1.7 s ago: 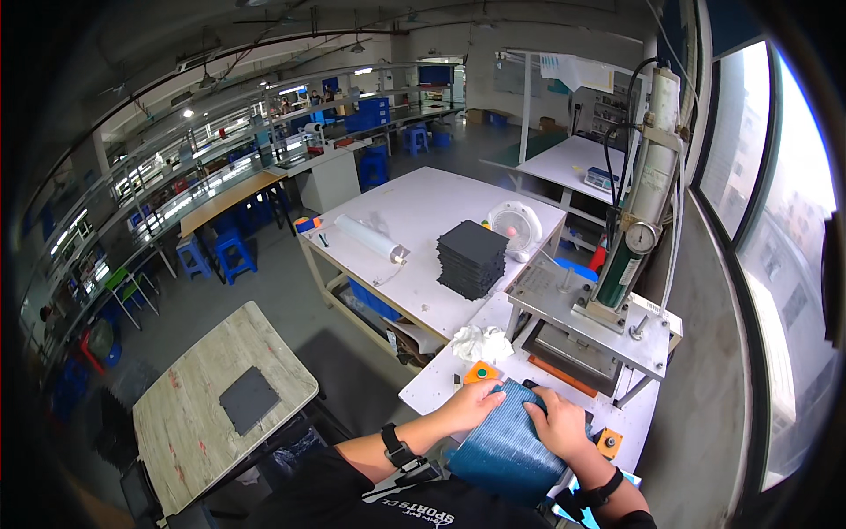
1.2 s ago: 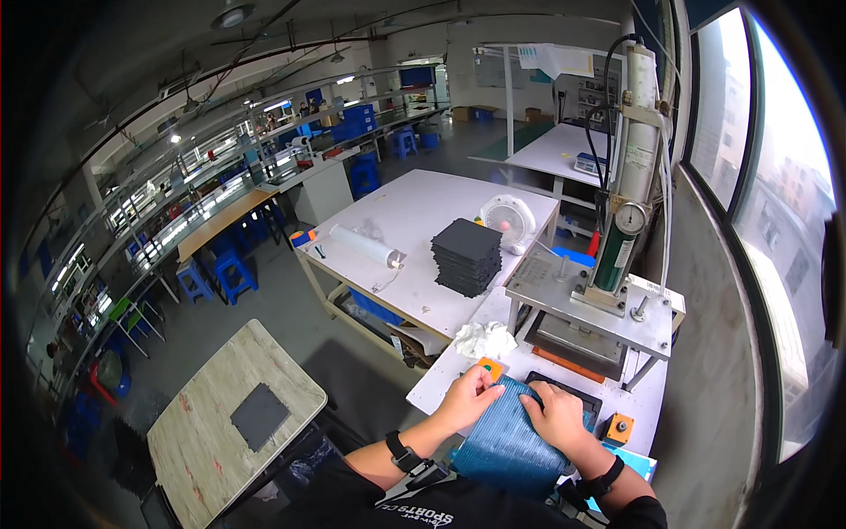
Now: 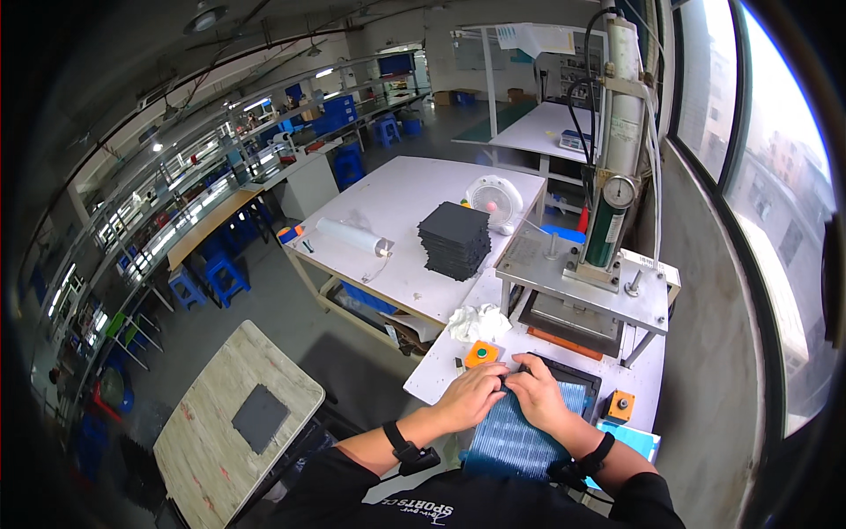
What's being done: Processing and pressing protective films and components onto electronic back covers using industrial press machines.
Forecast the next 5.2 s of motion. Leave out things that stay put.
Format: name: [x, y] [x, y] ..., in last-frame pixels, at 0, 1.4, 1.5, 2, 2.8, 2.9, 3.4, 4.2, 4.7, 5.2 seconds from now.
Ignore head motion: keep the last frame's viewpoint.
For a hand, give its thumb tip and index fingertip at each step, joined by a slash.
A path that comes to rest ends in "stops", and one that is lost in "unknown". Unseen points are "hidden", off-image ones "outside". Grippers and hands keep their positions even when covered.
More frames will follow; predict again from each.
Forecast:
dark ribbed square sheet: [522, 430] [531, 426] [532, 427] [531, 423] [550, 344] [561, 352] [480, 412] [482, 422] [436, 398] [403, 373]
blue protective film: [522, 432] [530, 435] [531, 436] [529, 437] [557, 348] [564, 352] [506, 406] [560, 410] [588, 470] [513, 477]
left hand: [501, 397]/[502, 384] [502, 419]/[526, 409] [505, 419]/[527, 409] [508, 421]/[519, 414] [522, 400]/[524, 379] [499, 375]/[502, 349] [494, 340]/[535, 356] [504, 345]/[542, 358] [433, 328]/[474, 331] [409, 319]/[440, 324]
right hand: [511, 388]/[510, 384] [567, 401]/[567, 395] [568, 401]/[567, 395] [586, 409]/[576, 397] [552, 348]/[548, 342] [553, 355]/[549, 348] [486, 421]/[481, 425] [582, 413]/[568, 400] [614, 475]/[613, 457] [523, 481]/[527, 475]

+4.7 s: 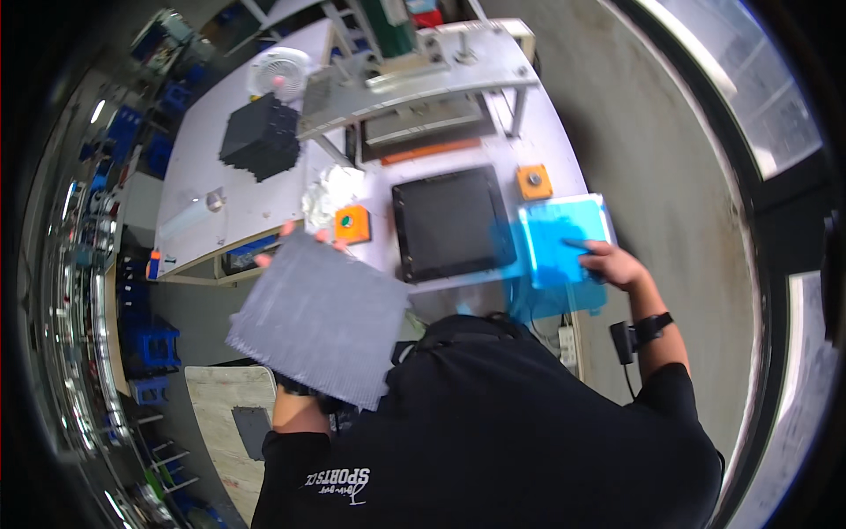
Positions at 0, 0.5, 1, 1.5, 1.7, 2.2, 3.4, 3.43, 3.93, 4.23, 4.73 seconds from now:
dark ribbed square sheet: [321, 317] [283, 314] [286, 343] outside outside outside outside outside outside stops
blue protective film: [546, 271] [483, 306] [483, 328] [484, 356] [473, 393] [458, 507] hidden hidden hidden hidden hidden
left hand: [262, 257]/[304, 222] [244, 264]/[278, 237] [232, 300]/[256, 268] outside outside outside outside outside outside outside outside
right hand: [579, 264]/[565, 245] [495, 305]/[495, 295] [497, 325]/[485, 321] [493, 347]/[494, 348] [473, 385]/[470, 387] [459, 499]/[457, 499] outside outside outside outside outside

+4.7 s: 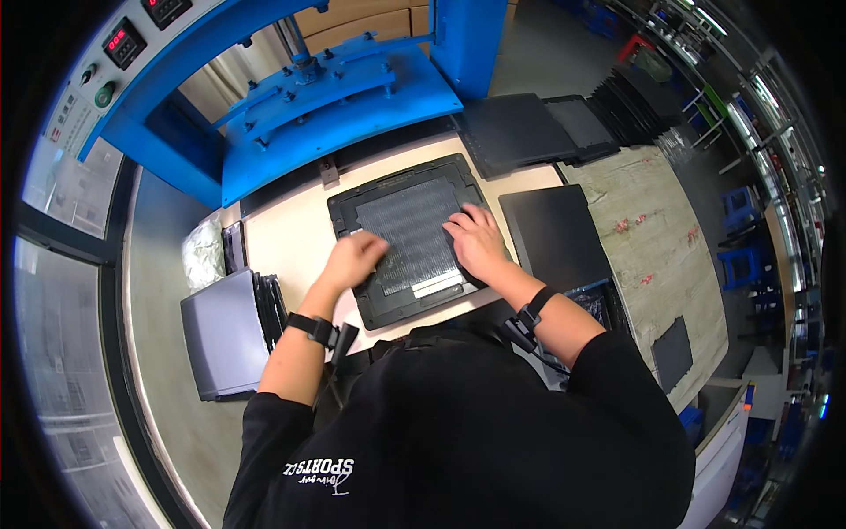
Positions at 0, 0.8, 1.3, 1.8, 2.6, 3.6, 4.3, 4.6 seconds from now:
dark ribbed square sheet: [410, 235] [468, 228] stops
black back cover: [555, 238] [555, 238] [555, 238] [555, 238] [551, 236] [548, 237] [582, 178] [467, 115]
left hand: [383, 246]/[381, 243] [352, 230]/[357, 241] [388, 233]/[391, 245] [389, 239]/[392, 251] [498, 236]/[494, 243] [517, 225]/[501, 195] [507, 176]/[502, 176] [424, 139]/[426, 122]
right hand: [456, 239]/[447, 227] [514, 301]/[531, 258] [515, 293]/[538, 263] [520, 284]/[542, 262] [567, 265]/[594, 256] [570, 259]/[596, 253] [640, 222]/[633, 204] [571, 196]/[597, 164]

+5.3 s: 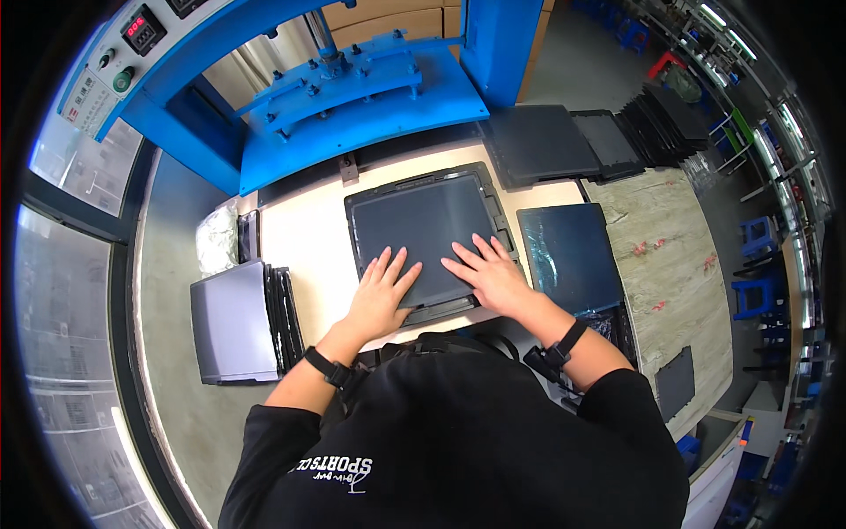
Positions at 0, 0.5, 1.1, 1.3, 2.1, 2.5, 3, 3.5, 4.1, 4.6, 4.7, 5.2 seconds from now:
black back cover: [426, 241] [430, 241] [428, 234] [429, 241] [427, 244] [431, 255] [424, 251] [437, 244] [347, 209] [208, 278] [205, 305] [236, 324]
left hand: [410, 309]/[420, 266] [425, 316]/[430, 274] [413, 292]/[422, 252] [416, 309]/[424, 270] [431, 287]/[419, 239] [440, 252]/[421, 212] [401, 250]/[407, 241] [330, 255]/[379, 276] [322, 254]/[330, 222] [214, 338]/[204, 305] [191, 354]/[193, 327] [205, 348]/[204, 345]
right hand: [479, 287]/[446, 260] [471, 306]/[457, 266] [468, 284]/[455, 243] [464, 302]/[453, 260] [456, 271]/[449, 235] [438, 235]/[443, 196] [416, 198]/[429, 186] [451, 220]/[459, 203] [433, 258]/[410, 204] [314, 293]/[259, 252] [292, 267]/[271, 202] [273, 300]/[290, 309]

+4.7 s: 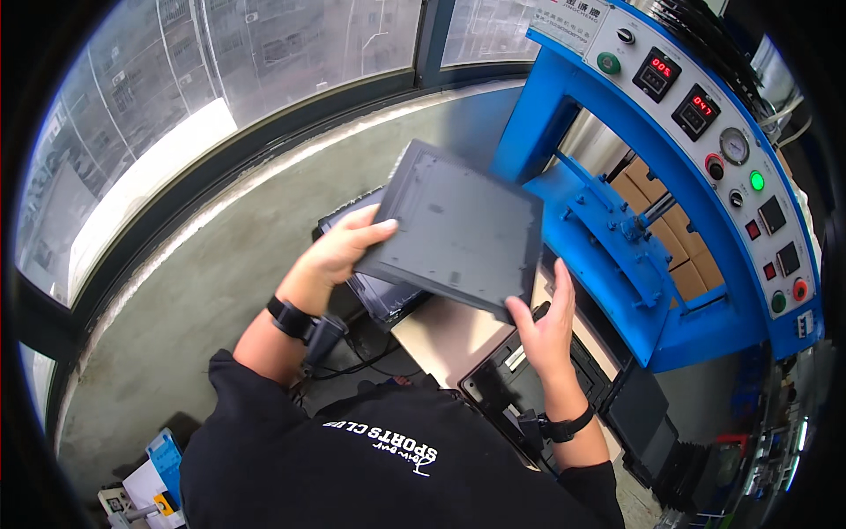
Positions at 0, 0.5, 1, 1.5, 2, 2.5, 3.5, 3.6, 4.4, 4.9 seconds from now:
black back cover: [456, 229] [402, 242] [399, 248] [401, 233] stops
black back cover: [636, 410] [636, 410] [636, 410] [636, 410] [639, 407] [646, 412] [598, 388] [593, 389] [636, 486] [648, 501]
left hand: [397, 224]/[413, 212] [356, 209]/[354, 205] [354, 217]/[347, 206] [428, 217]/[431, 214] [440, 252]/[440, 247] [459, 276]/[459, 271] [597, 356]/[598, 364] [594, 361]/[595, 370] [576, 256]/[578, 249] [570, 236]/[573, 231]
right hand: [514, 301]/[561, 262] [442, 273]/[441, 292] [432, 283]/[432, 301] [610, 374]/[610, 376] [595, 407]/[617, 402] [643, 419]/[644, 416] [599, 462]/[637, 448] [586, 459]/[622, 438] [626, 522]/[629, 519] outside

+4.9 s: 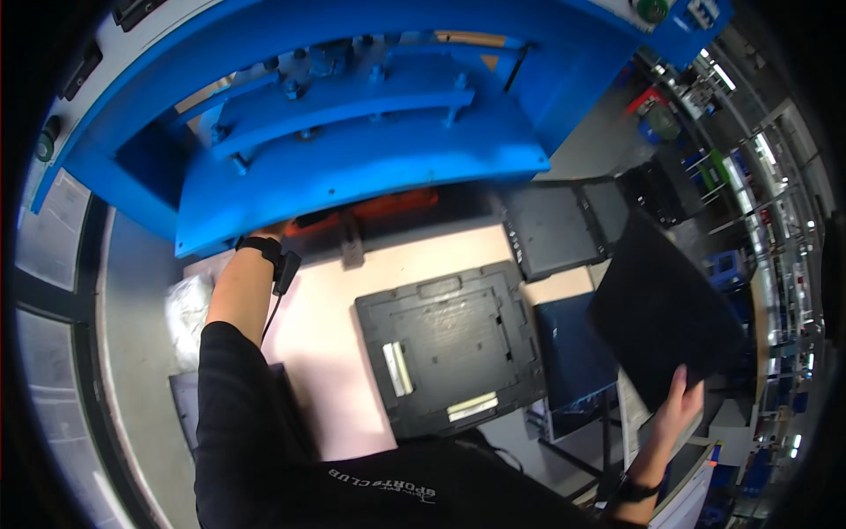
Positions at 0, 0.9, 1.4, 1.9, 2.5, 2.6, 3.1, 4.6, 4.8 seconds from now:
black back cover: [665, 315] hidden hidden hidden [366, 178] [359, 184] [370, 183] hidden [359, 196]
left hand: [307, 187]/[305, 177] [335, 340]/[307, 294] [331, 244]/[308, 200] [332, 248]/[312, 199] [318, 230]/[300, 193] [318, 220]/[297, 194] [318, 224]/[306, 200] [323, 250]/[307, 204] [320, 277]/[311, 248]
right hand: [681, 369]/[686, 354] [363, 189]/[352, 171] [356, 210]/[354, 174] [417, 223]/[414, 180] [414, 178]/[418, 158] [410, 173]/[415, 157] [423, 177]/[433, 164] [412, 228]/[406, 184] [412, 243]/[415, 207]

